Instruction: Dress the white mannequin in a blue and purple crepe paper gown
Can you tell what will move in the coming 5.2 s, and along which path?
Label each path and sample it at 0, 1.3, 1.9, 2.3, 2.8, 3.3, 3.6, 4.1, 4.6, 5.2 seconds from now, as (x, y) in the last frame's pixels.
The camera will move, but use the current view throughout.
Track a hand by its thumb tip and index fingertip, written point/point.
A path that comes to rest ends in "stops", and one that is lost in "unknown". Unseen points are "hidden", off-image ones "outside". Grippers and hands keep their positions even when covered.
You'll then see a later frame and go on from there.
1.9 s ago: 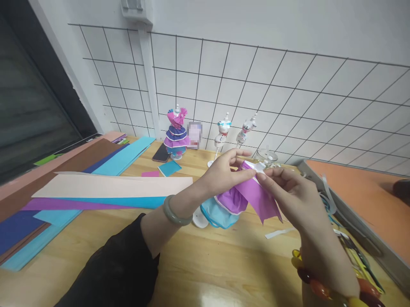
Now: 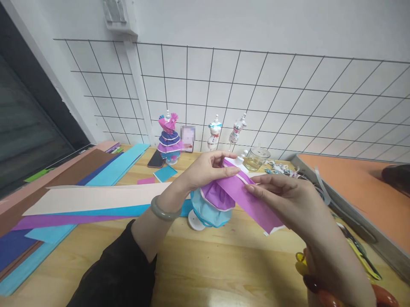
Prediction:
left hand: (241, 171)/(239, 157) (236, 171)/(240, 161) (232, 180)/(243, 161) (232, 185)/(248, 160) (227, 189)/(244, 161) (230, 176)/(241, 170) (228, 184)/(241, 163) (235, 197)/(249, 161) (235, 188)/(248, 157) (232, 169)/(232, 162)
right hand: (245, 186)/(245, 186) (246, 182)/(249, 187) (246, 184)/(249, 183) (250, 185)/(251, 177) (252, 184)/(251, 176) (253, 182)/(252, 177) (252, 182)/(250, 178) (253, 182)/(249, 179) (253, 182)/(249, 180) (249, 182)/(248, 180)

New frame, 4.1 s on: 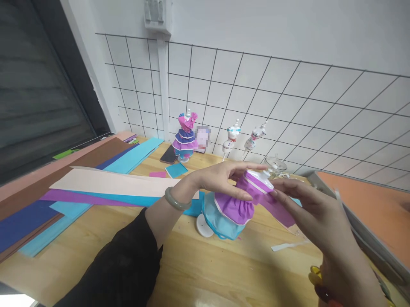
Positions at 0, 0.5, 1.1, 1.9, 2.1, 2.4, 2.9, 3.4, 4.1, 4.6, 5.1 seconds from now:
white mannequin in blue and purple paper gown: (233, 205) (233, 203) (232, 195) (235, 196) (235, 195) (235, 195) (236, 195) (237, 196) (238, 196) (239, 195) (244, 188)
left hand: (254, 205)/(271, 170) (255, 195)/(270, 166) (252, 176)/(251, 169) (260, 189)/(259, 172) (260, 187)/(258, 170) (260, 188)/(261, 171) (259, 185)/(264, 174) (262, 182)/(264, 173) (264, 186)/(266, 173) (263, 186)/(270, 169) (251, 188)/(264, 157)
right hand: (272, 193)/(268, 188) (273, 192)/(267, 189) (268, 192)/(267, 190) (265, 190)/(264, 186) (265, 189)/(268, 183) (266, 187)/(268, 178) (267, 184)/(270, 176) (267, 183)/(273, 176) (265, 183)/(268, 174) (267, 183)/(266, 174) (273, 179)/(269, 180)

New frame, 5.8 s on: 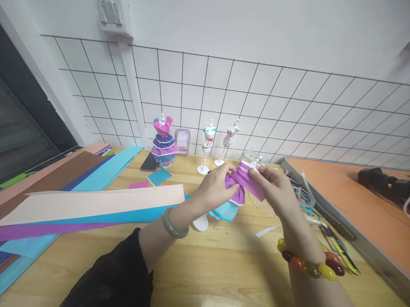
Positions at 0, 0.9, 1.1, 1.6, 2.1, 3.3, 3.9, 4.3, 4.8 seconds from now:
white mannequin in blue and purple paper gown: (233, 194) (233, 195) (231, 194) (222, 199) (217, 198) (231, 194) (223, 193) stops
yellow and black thread snips: (336, 245) (336, 245) (336, 245) (336, 245) (336, 245) hidden hidden (331, 237) (349, 245)
thin roll of white tape: (326, 240) (326, 240) (326, 240) (326, 240) (326, 240) (326, 240) (326, 240) (326, 240) (336, 244)
left hand: (237, 185)/(239, 174) (229, 180)/(231, 184) (227, 182)/(233, 182) (240, 177)/(237, 157) (228, 172)/(231, 166) (233, 171)/(231, 170) (230, 168)/(229, 163) (228, 170)/(228, 148) (224, 167)/(230, 140)
right hand: (248, 170)/(247, 174) (248, 170)/(250, 179) (248, 170)/(248, 178) (243, 178)/(241, 175) (243, 175)/(243, 169) (272, 196)/(270, 191) (337, 242)/(334, 239) (333, 241)/(334, 241) (358, 253)/(345, 245)

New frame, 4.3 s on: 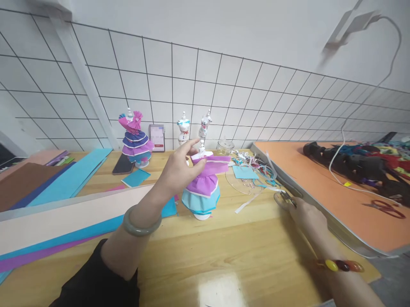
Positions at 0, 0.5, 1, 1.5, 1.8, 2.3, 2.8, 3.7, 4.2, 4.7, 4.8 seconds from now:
white mannequin in blue and purple paper gown: (202, 183) (201, 181) (202, 182) (210, 191) stops
yellow and black thread snips: (288, 200) (300, 203) (296, 206) (295, 211) (295, 213) (298, 218) (282, 228) (292, 223) (276, 200) (251, 162) (247, 161)
thin roll of white tape: (285, 201) (288, 203) (288, 210) (284, 215) (286, 217) (282, 226) (265, 238) (275, 232) (286, 216) stops
left hand: (203, 160)/(201, 139) (199, 158)/(201, 131) (201, 160)/(199, 132) (213, 175)/(217, 141) (219, 180)/(217, 137) (274, 236)/(259, 200) (262, 242)/(259, 236) (271, 252)/(254, 246) (213, 162)/(203, 142) (215, 169)/(219, 159) (214, 167)/(218, 158)
right hand: (289, 203)/(290, 202) (305, 207)/(297, 204) (300, 209)/(297, 208) (290, 212)/(294, 217) (291, 215)/(294, 217) (290, 219)/(291, 215) (277, 234)/(273, 225) (281, 228)/(281, 222) unknown

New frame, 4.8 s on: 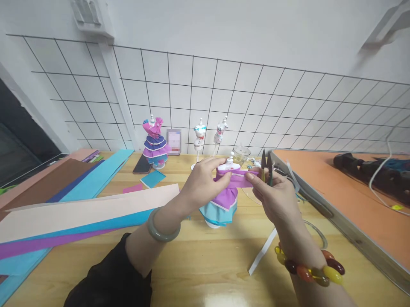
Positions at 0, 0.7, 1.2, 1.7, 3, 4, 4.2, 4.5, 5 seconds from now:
white mannequin in blue and purple paper gown: (224, 195) (220, 189) (218, 189) (218, 190) (208, 180) (218, 179) (220, 180) stops
yellow and black thread snips: (267, 170) (263, 164) (258, 167) (258, 167) (224, 175) (230, 170) stops
left hand: (230, 173)/(235, 165) (220, 167)/(215, 139) (215, 167)/(230, 148) (217, 168)/(226, 166) (203, 154)/(210, 150) (209, 152)/(215, 148) stops
right hand: (247, 174)/(248, 173) (244, 167)/(246, 167) (240, 168)/(240, 171) (239, 170)/(239, 171) (223, 179)/(220, 174) (227, 174)/(225, 168) stops

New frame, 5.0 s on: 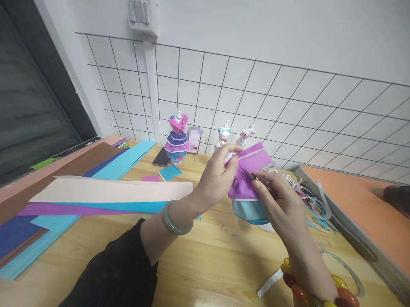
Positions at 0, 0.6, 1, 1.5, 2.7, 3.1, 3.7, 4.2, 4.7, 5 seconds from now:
white mannequin in blue and purple paper gown: (245, 188) (246, 188) (248, 191) (249, 191) (251, 193) (252, 194) (247, 197) (245, 206) (242, 204) (239, 202)
yellow and black thread snips: (254, 177) (254, 177) (259, 177) (255, 177) (259, 177) (259, 177) (315, 183) (302, 186) (302, 183) hidden
left hand: (238, 157)/(244, 151) (239, 157)/(242, 149) (241, 160)/(246, 150) (241, 161)/(246, 150) (241, 163)/(244, 145) (242, 164)/(245, 143) (244, 169)/(256, 148) (244, 181)/(268, 168) (243, 180)/(255, 179) (241, 176)/(251, 174)
right hand: (254, 183)/(251, 175) (256, 182)/(253, 175) (257, 183)/(254, 177) (257, 184)/(254, 176) (260, 184)/(256, 175) (261, 185)/(256, 176) (292, 185)/(293, 172) (270, 185)/(272, 186) (281, 183)/(270, 175) (266, 191)/(257, 191)

